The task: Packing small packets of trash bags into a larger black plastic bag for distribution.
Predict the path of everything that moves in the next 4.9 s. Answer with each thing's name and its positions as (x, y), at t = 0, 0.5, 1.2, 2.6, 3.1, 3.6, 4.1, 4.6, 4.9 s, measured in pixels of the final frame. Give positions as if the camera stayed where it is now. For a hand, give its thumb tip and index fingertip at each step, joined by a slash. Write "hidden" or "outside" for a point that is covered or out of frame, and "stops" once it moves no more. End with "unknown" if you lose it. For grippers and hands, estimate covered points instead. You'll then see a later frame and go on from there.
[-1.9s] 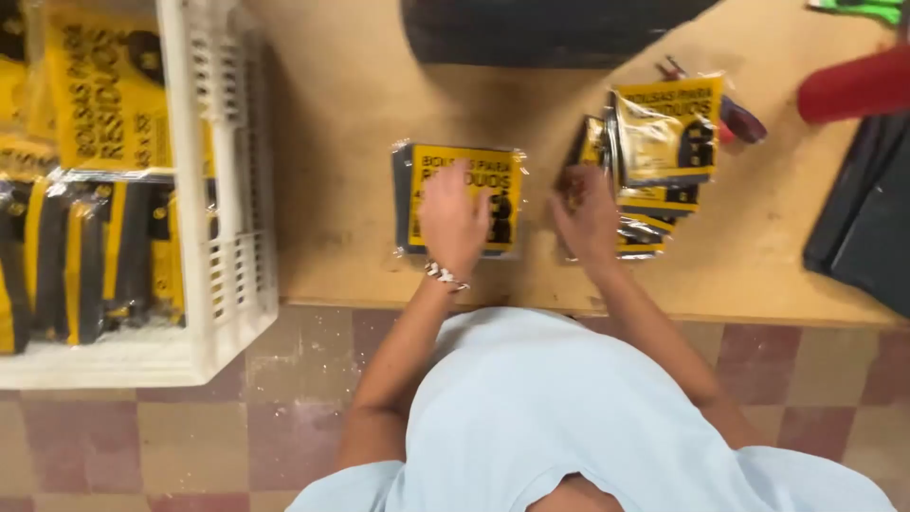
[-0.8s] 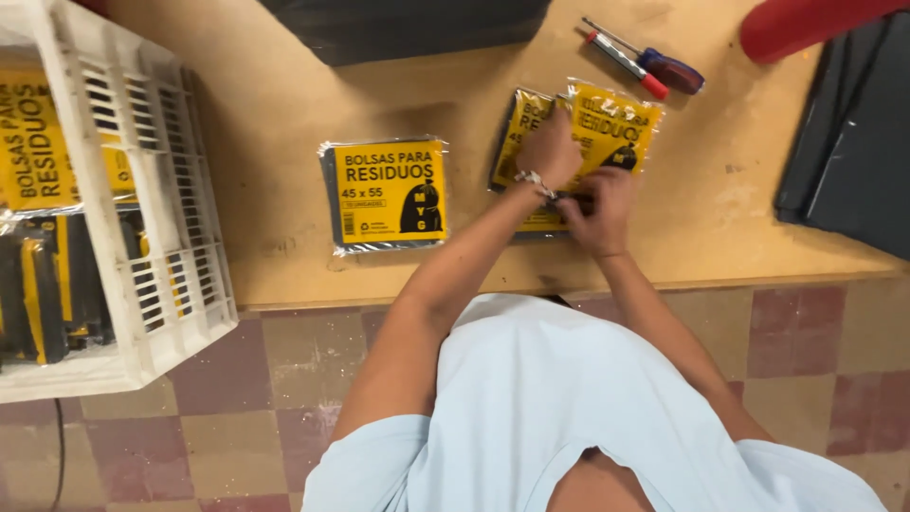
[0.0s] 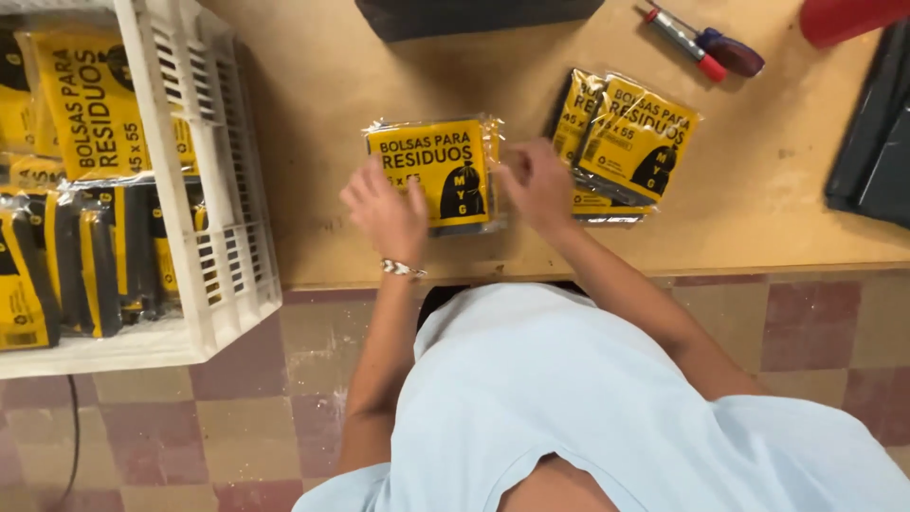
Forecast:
large black plastic bag: (476, 14) (476, 14) (476, 14) (476, 14) outside outside (524, 6) stops
stack of yellow trash bag packets: (434, 182) (434, 182) (434, 182) (469, 175) (436, 187) (436, 187) (432, 172) (444, 171) (437, 178)
yellow trash bag packet: (638, 137) (639, 121) (444, 204) hidden hidden hidden hidden hidden hidden
left hand: (413, 182)/(376, 156) (581, 124)/(545, 105) (404, 185)/(385, 164) (427, 171)/(404, 159) outside unknown
right hand: (493, 168)/(509, 149) (589, 181)/(600, 145) (492, 169)/(505, 167) (519, 162)/(530, 155) outside outside (476, 149)/(495, 154) (494, 150)/(501, 146) (426, 136)/(439, 91)

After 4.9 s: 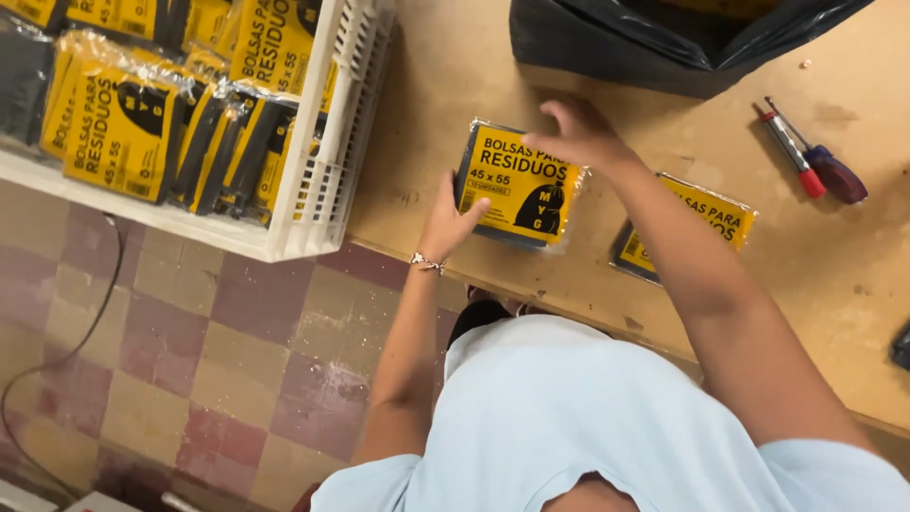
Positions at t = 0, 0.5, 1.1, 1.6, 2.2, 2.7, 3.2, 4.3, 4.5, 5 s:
large black plastic bag: (668, 37) (668, 37) (668, 37) (668, 37) (668, 37) (668, 37) outside outside outside outside
stack of yellow trash bag packets: (518, 185) (513, 196) (491, 296) (516, 268) outside outside outside outside hidden hidden
left hand: (503, 199)/(461, 169) (498, 221)/(484, 235) (484, 313)/(464, 300) (481, 298)/(457, 264) (717, 5)/outside outside outside outside outside (499, 225)/(500, 218)
right hand: (521, 147)/(546, 116) (499, 207)/(524, 160) (504, 313)/(523, 275) (530, 314)/(531, 276) (739, 28)/(726, 29) outside outside outside outside (720, 221)/(735, 173)

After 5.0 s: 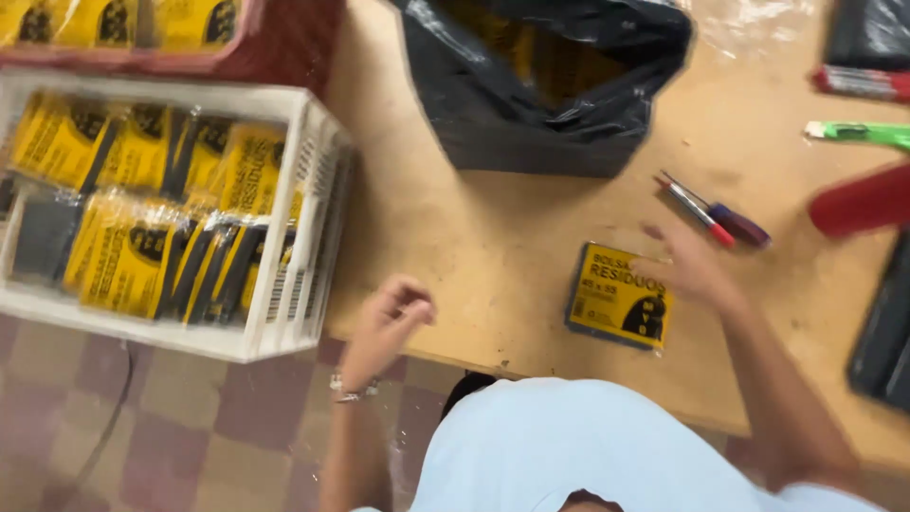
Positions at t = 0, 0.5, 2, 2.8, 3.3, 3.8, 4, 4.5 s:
bunch of yellow trash bag packets: (164, 263) (164, 263) (187, 268) (168, 215) (613, 285) (643, 277) (621, 268) (634, 270)
left hand: (431, 301)/(432, 294) (280, 299)/(283, 292) (157, 252)/(165, 240) (139, 223)/(138, 221) (628, 272)/(627, 245) (611, 253)/(578, 215) (600, 263)/(555, 244) (555, 251)/(542, 249)
right hand: (639, 274)/(642, 232) (611, 298)/(626, 257) (154, 264)/(229, 256) (206, 255)/(219, 219) (619, 304)/(632, 304) (719, 301)/(759, 291) (667, 252)/(693, 242) (623, 248)/(627, 246)

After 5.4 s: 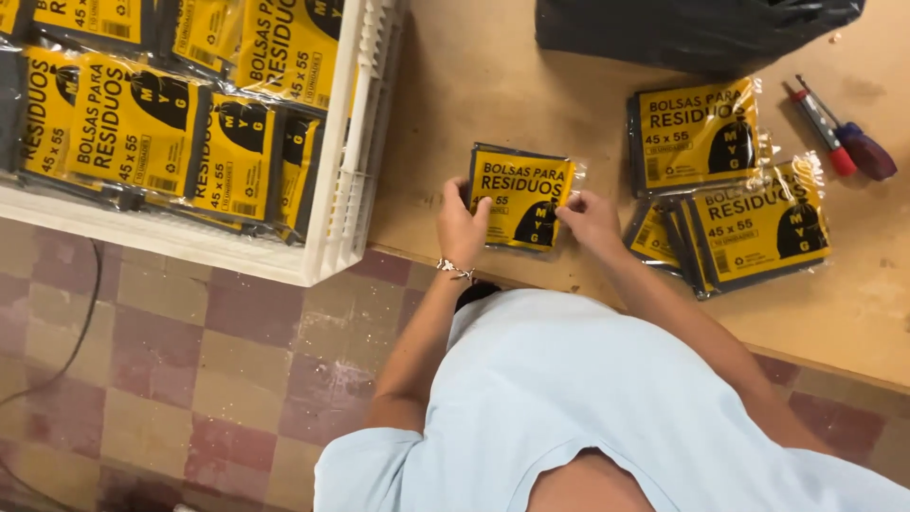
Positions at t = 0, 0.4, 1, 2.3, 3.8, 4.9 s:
left hand: (490, 197)/(467, 181) (491, 187)/(466, 171) (643, 166)/(610, 143) (559, 183)/(540, 170) (684, 252)/(658, 235) (738, 251)/(708, 235)
right hand: (556, 212)/(564, 210) (557, 212)/(563, 208) (727, 137)/(771, 123) (654, 173)/(671, 156) (712, 269)/(718, 245) (777, 237)/(790, 225)

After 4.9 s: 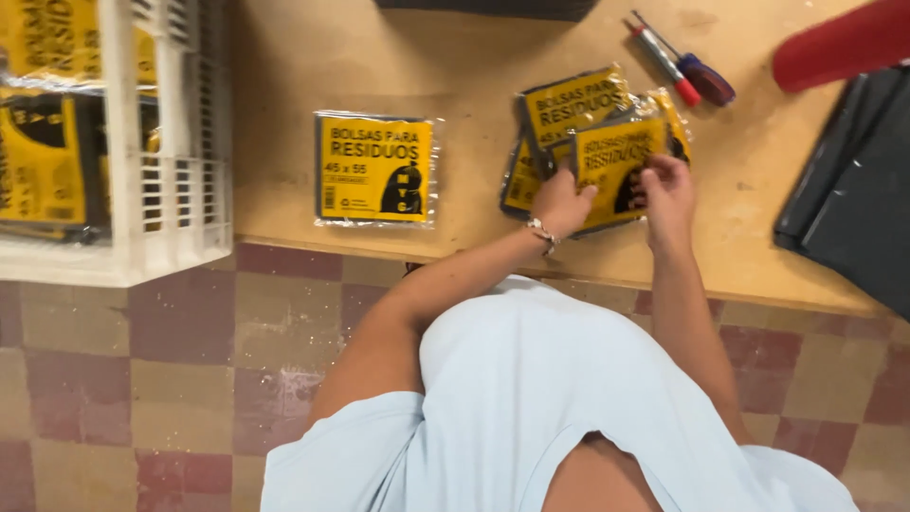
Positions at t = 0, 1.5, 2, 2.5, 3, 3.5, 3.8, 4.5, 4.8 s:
left hand: (593, 187)/(571, 176) (588, 197)/(563, 177) (508, 189)/(493, 160) (355, 173)/(330, 140) (553, 137)/(524, 126) (560, 115)/(535, 106) (576, 106)/(567, 92) (313, 156)/(300, 140) (318, 148)/(295, 129)
right hand: (640, 171)/(650, 158) (650, 165)/(661, 166) (569, 186)/(576, 179) (509, 177)/(522, 159) (593, 189)/(598, 184) (558, 150)/(555, 150) (603, 131)/(609, 125) (388, 167)/(399, 175) (392, 160)/(437, 149)

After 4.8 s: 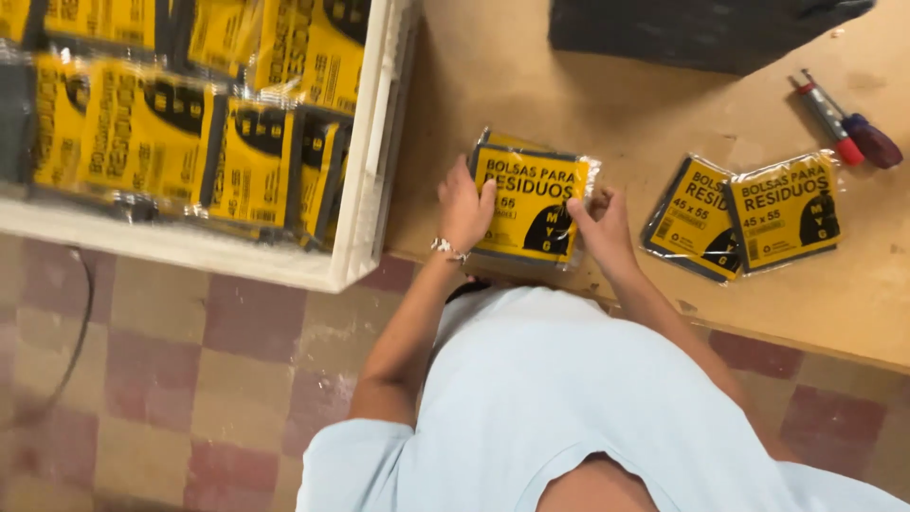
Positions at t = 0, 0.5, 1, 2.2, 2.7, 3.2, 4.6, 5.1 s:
large black plastic bag: (697, 31) outside (720, 24) (720, 24) (720, 24) outside outside outside
stack of yellow trash bag packets: (530, 202) (520, 202) (528, 205) (590, 176) (557, 204) (556, 209) (827, 19) outside
left hand: (491, 179)/(465, 159) (493, 178)/(477, 148) (537, 193)/(500, 184) (557, 154)/(556, 127) (573, 178)/(540, 168) (554, 183)/(542, 177) outside outside
right hand: (566, 196)/(602, 188) outside (570, 224)/(590, 214) (599, 213)/(618, 180) (573, 216)/(587, 208) outside outside/(810, 31) outside

